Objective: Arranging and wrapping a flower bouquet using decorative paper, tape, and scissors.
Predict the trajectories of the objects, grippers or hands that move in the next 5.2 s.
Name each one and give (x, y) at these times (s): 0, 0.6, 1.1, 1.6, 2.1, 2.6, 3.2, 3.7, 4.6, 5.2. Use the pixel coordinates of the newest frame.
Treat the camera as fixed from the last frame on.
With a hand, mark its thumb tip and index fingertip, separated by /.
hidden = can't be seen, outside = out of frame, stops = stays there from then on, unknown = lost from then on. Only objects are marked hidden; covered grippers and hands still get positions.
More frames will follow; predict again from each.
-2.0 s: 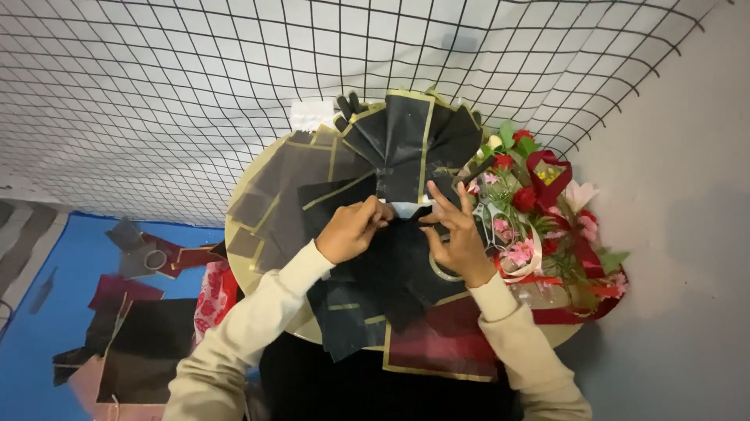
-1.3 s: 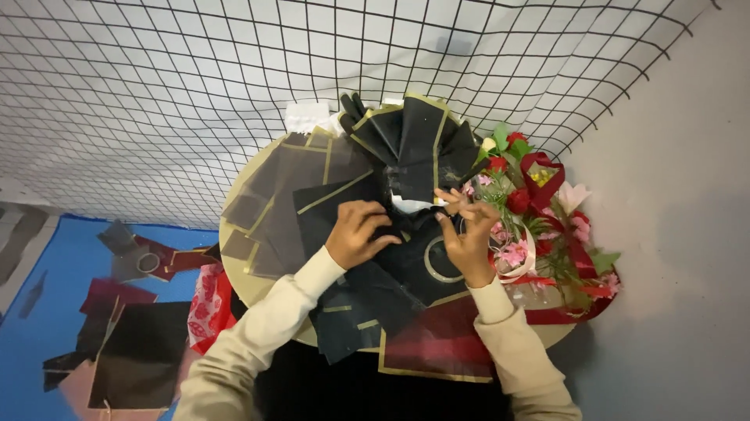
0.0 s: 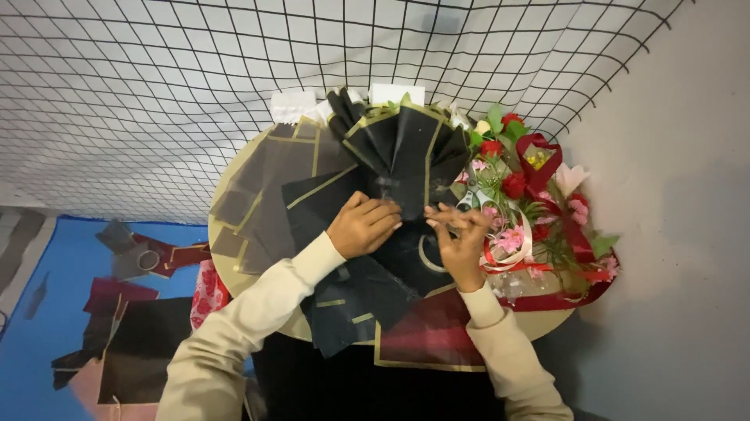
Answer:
left hand: (402, 224)/(399, 220) (406, 238)/(400, 234) (403, 232)/(400, 233) (400, 239)/(394, 238) (400, 227)/(392, 229) (397, 230)/(394, 215) (395, 220)/(371, 194) (405, 228)/(396, 219) (405, 220)/(397, 220) (402, 220)/(371, 195)
right hand: (431, 219)/(459, 218) (430, 222)/(457, 220) (422, 227)/(439, 220) (423, 232)/(444, 225) (420, 227)/(439, 222) (419, 221)/(449, 211) (420, 215)/(466, 201) (419, 214)/(466, 202) (419, 214)/(454, 204) (423, 214)/(453, 202)

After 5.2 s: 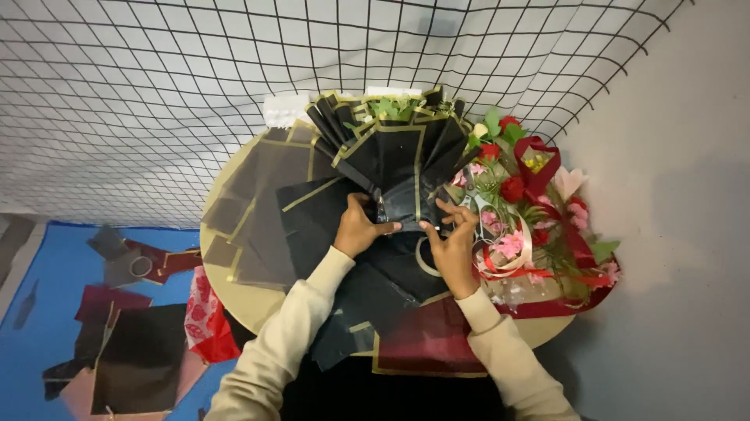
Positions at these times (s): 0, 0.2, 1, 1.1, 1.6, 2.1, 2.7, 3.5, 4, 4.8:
left hand: (400, 226)/(368, 200) (399, 227)/(367, 198) (399, 227)/(371, 202) (400, 228)/(371, 202) (398, 228)/(371, 202) (400, 228)/(372, 203) (400, 228)/(373, 205) (399, 228)/(373, 206) (398, 228)/(376, 210) (395, 227)/(376, 213)
right hand: (421, 220)/(453, 208) (437, 217)/(443, 206) (410, 221)/(408, 220) (414, 219)/(407, 223) (412, 221)/(405, 223) (411, 219)/(403, 223) (406, 220)/(404, 205) (417, 230)/(406, 229) (419, 231)/(412, 228) (428, 226)/(405, 220)

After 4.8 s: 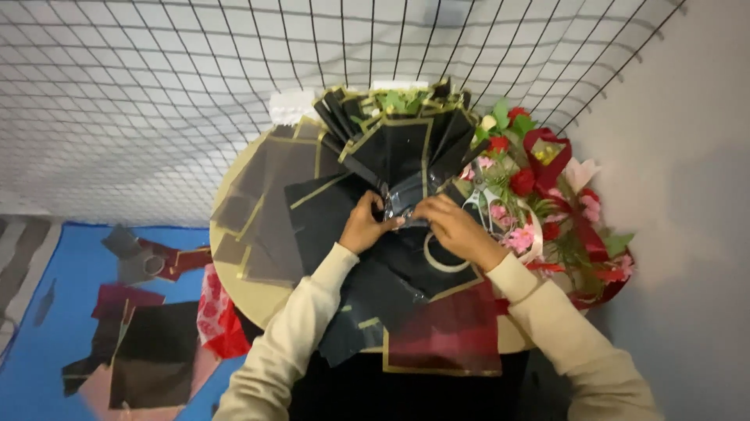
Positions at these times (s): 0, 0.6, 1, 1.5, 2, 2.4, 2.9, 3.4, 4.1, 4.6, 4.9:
roll of clear tape: (446, 249) (446, 249) (446, 249) (446, 249) (446, 249) (446, 249) (446, 249) (479, 239) (480, 117) (488, 127) (488, 126)
left hand: (401, 223)/(381, 210) (404, 220)/(382, 207) (404, 221)/(382, 207) (403, 221)/(381, 210) (408, 221)/(382, 210) (376, 193)/(361, 196) (396, 232)/(372, 203) (421, 210)/(412, 201) (477, 137)/(493, 123) (466, 160)/(488, 151) (474, 157)/(495, 151)
right hand: (434, 221)/(410, 216) (443, 223)/(430, 226) (419, 220)/(407, 216) (438, 226)/(423, 219) (444, 229)/(426, 225) (472, 220)/(462, 225) (432, 233)/(444, 208) (472, 271)/(479, 207) (440, 156)/(490, 94) (466, 156)/(507, 95) (460, 168)/(506, 95)

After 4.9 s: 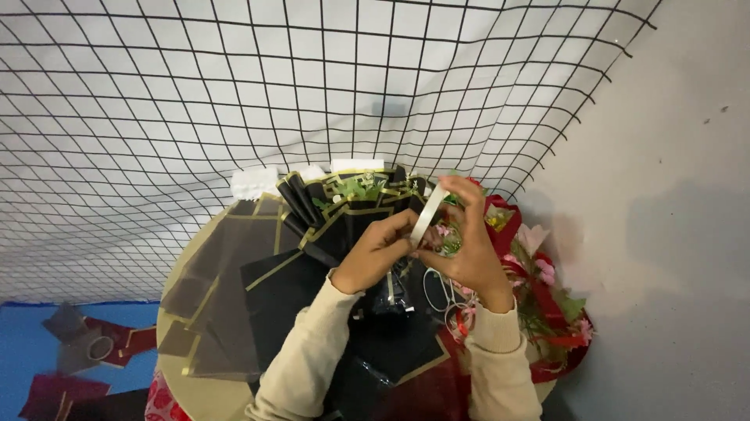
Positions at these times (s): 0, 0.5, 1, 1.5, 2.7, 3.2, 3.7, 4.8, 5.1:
left hand: (420, 241)/(438, 235) (410, 227)/(426, 232) (413, 238)/(427, 239) (408, 233)/(423, 227) (410, 229)/(423, 227) (415, 233)/(423, 233) (409, 231)/(422, 230) (409, 227)/(421, 230) (405, 232)/(421, 230)
right hand: (410, 250)/(442, 185) (426, 222)/(443, 206) (437, 213)/(439, 219) (462, 199)/(463, 185) (423, 223)/(453, 180) (434, 216)/(447, 181) (441, 206)/(453, 177) (413, 227)/(450, 187) (426, 221)/(449, 178)

